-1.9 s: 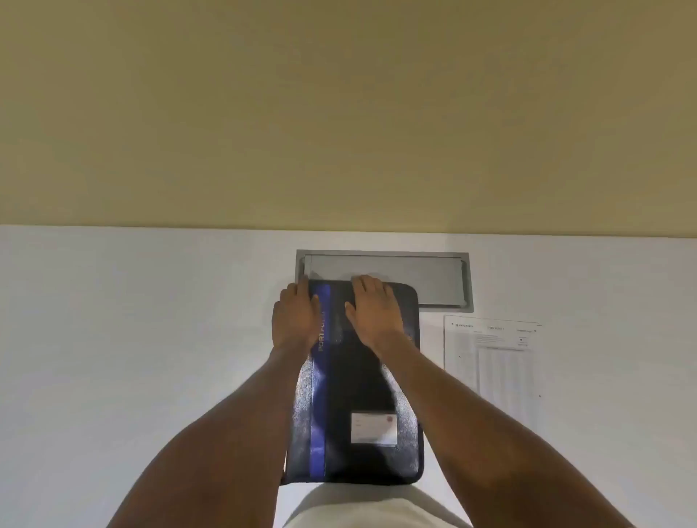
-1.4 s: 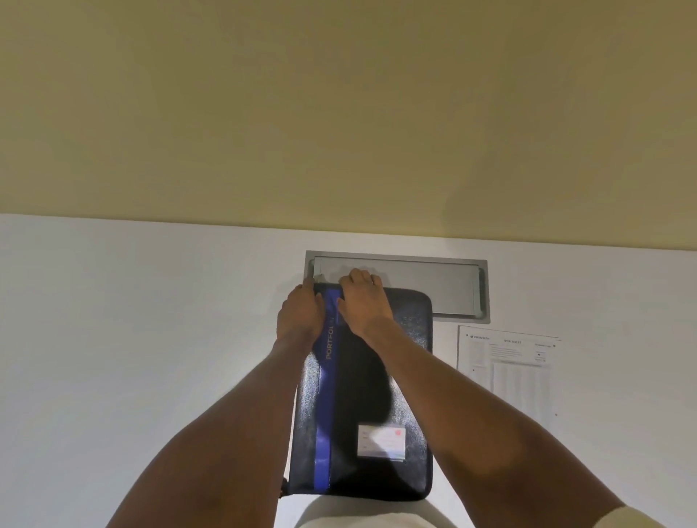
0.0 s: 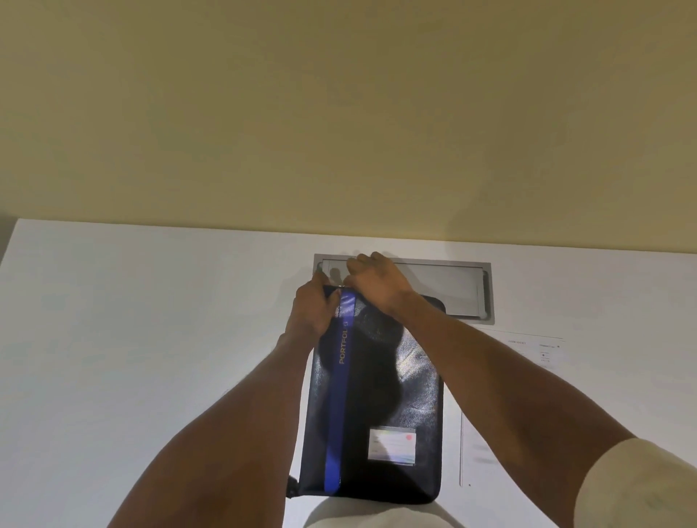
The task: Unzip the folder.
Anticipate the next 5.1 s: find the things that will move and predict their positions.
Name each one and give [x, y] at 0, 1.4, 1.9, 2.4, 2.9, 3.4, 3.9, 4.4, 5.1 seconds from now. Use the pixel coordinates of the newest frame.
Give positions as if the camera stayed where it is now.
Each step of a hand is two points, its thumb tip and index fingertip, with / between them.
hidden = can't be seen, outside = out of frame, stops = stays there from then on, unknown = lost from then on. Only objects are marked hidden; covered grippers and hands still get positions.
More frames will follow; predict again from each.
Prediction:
black zip portfolio folder with blue stripe: [375, 392] [378, 394] [374, 391] [376, 394] [374, 388] [374, 388] [376, 384] [378, 386] [387, 384]
left hand: [337, 291]/[331, 283] [345, 291]/[336, 290] [335, 289]/[326, 289] [359, 338]/[353, 315] [385, 508]/[395, 437] [385, 502]/[392, 433] [391, 505]/[401, 438] [395, 511]/[407, 440] [405, 513]/[411, 444]
right hand: [358, 285]/[352, 285] [464, 312]/[456, 312] [462, 354]/[456, 352] [460, 367]/[449, 366] [463, 373]/[451, 365] [465, 414]/[452, 411] [452, 512]/[450, 497] [378, 524]/[379, 509] [381, 527]/[380, 517]

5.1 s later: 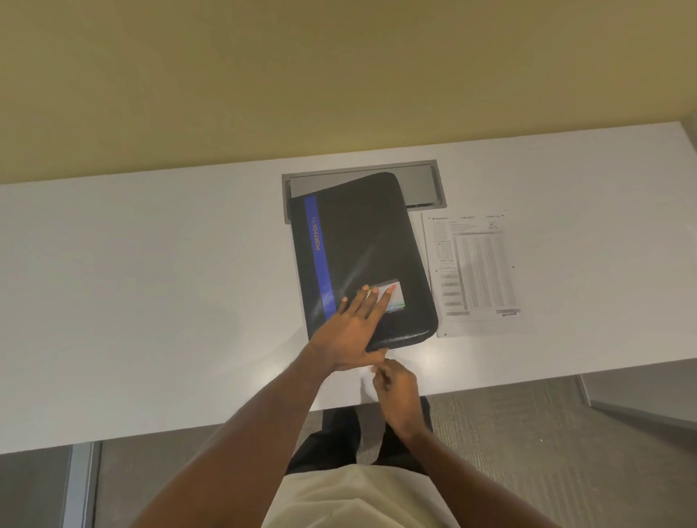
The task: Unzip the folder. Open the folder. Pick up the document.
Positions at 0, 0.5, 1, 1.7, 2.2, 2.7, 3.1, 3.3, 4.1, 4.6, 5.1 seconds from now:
black zip portfolio folder with blue stripe: [360, 265] [352, 269] [334, 277] [288, 285] stops
left hand: [388, 349]/[385, 293] [374, 354]/[370, 299] [332, 188]/[309, 160] [171, 222]/[172, 194] [172, 271]/[162, 259] [189, 297]/[177, 277] [200, 306]/[190, 288] [202, 297]/[189, 279] [422, 257]/[407, 234] [450, 274]/[430, 254] [453, 268]/[428, 255]
right hand: [373, 372]/[371, 368] [407, 249]/[409, 242] [344, 252]/[344, 229] [325, 297]/[332, 267] [329, 306]/[327, 270] [330, 313]/[326, 273] [334, 311]/[328, 270] [342, 305]/[335, 264] [479, 263]/[486, 233] [527, 274]/[525, 254] [516, 271]/[522, 261]

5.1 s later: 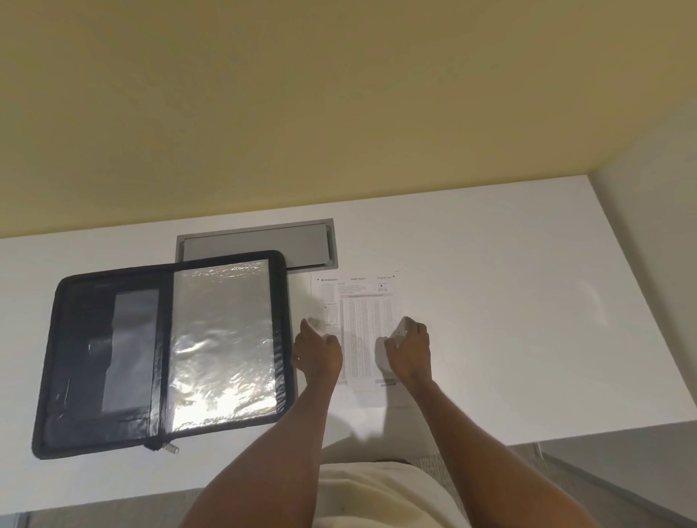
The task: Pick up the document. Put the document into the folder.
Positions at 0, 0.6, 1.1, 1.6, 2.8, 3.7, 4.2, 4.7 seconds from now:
white printed document sheets: [358, 337] [356, 339] [354, 331] [352, 327] [367, 318] [359, 309] [284, 315] [262, 302]
left hand: [328, 337]/[306, 322] [314, 338]/[322, 338] [304, 326]/[309, 319] [321, 316]/[325, 297] [335, 327]/[324, 310] [330, 329]/[323, 313] [234, 324]/[243, 313] [170, 285]/[160, 257]
right hand: [390, 341]/[401, 328] [390, 343]/[402, 328] [388, 316]/[394, 300] [382, 315]/[374, 300] [385, 327]/[385, 318] [378, 324]/[377, 317] [309, 308]/[304, 299] [280, 295]/[278, 288]

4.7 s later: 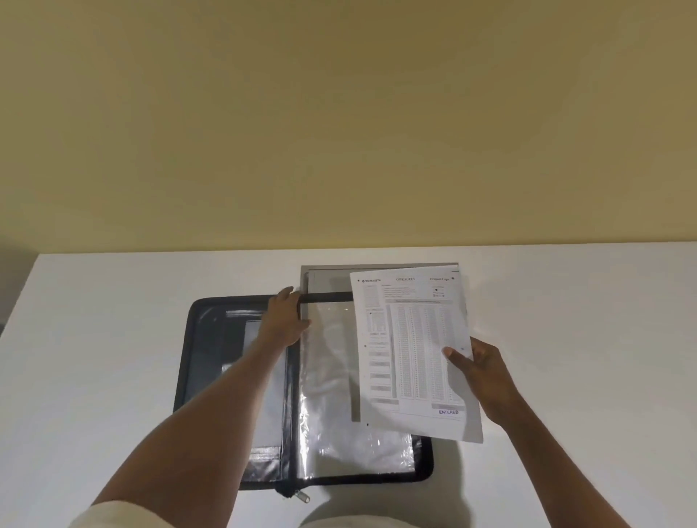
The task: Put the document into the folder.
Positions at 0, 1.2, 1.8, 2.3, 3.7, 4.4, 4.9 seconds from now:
black zip portfolio folder with blue stripe: [294, 386] [298, 413] stops
white printed document sheets: [415, 351] [409, 331] [417, 320] [394, 269] [326, 285] [332, 291] [339, 299]
left hand: [309, 320]/[297, 289] [316, 333]/[319, 329] [320, 338]/[319, 333] [339, 341]/[342, 341] [386, 348]/[385, 346] [383, 350]/[389, 350] [386, 368]/[392, 367]
right hand: [446, 349]/[440, 339] [439, 331]/[434, 330] [446, 325]/[441, 322] [426, 270]/[422, 270] [351, 274]/[349, 265] [356, 283]/[355, 275] [362, 292]/[363, 286]

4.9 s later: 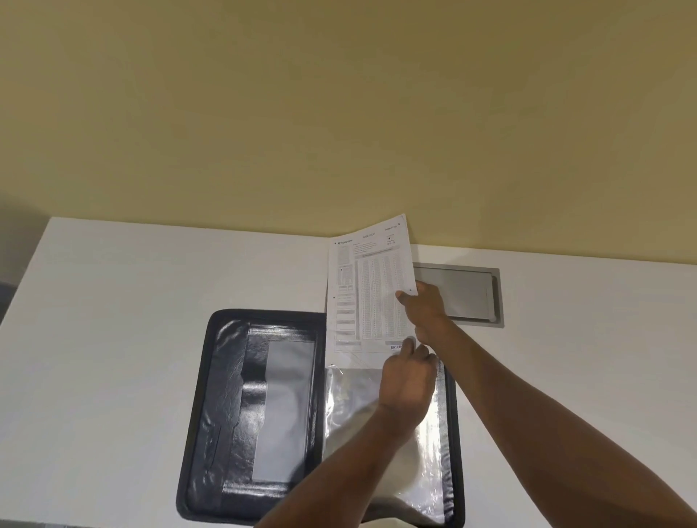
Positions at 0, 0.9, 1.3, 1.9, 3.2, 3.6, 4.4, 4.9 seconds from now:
white printed document sheets: [371, 298] [374, 309] [375, 314] [377, 329] [375, 368] [375, 391] [375, 414] [380, 429]
left hand: [420, 379]/[427, 379] [407, 382]/[423, 374] [418, 376]/[426, 369] [435, 348]/[439, 347] [434, 335]/[439, 334] [435, 333]/[432, 336] [435, 338]/[434, 338] [361, 360]/[369, 345]

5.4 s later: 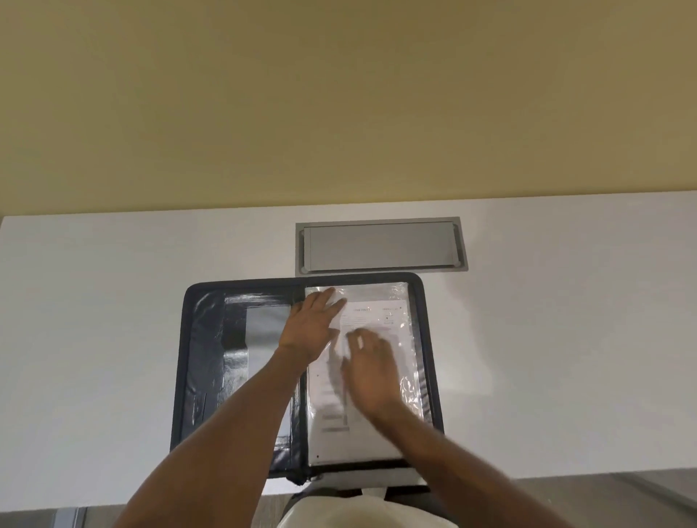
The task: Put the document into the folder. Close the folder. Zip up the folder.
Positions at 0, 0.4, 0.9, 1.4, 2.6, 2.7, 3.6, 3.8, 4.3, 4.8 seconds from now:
black zip portfolio folder with blue stripe: [302, 372] [302, 372] [300, 374] [300, 380] [360, 396] [366, 387] [372, 372] stops
left hand: [336, 326]/[343, 294] [303, 325]/[307, 295] [211, 354]/[195, 338] [169, 342]/[169, 358] [342, 391]/[342, 353] [350, 410]/[347, 362] [366, 418]/[364, 375] [339, 435]/[341, 403] [308, 486]/[308, 477] [314, 484]/[312, 482]
right hand: [347, 364]/[351, 341] [368, 437]/[362, 400] [400, 436]/[415, 399] [399, 438]/[412, 400] [382, 414]/[399, 364] [399, 411]/[420, 364] [413, 414]/[431, 379] [384, 432]/[391, 405] [326, 520]/[336, 515] [320, 483]/[327, 487]

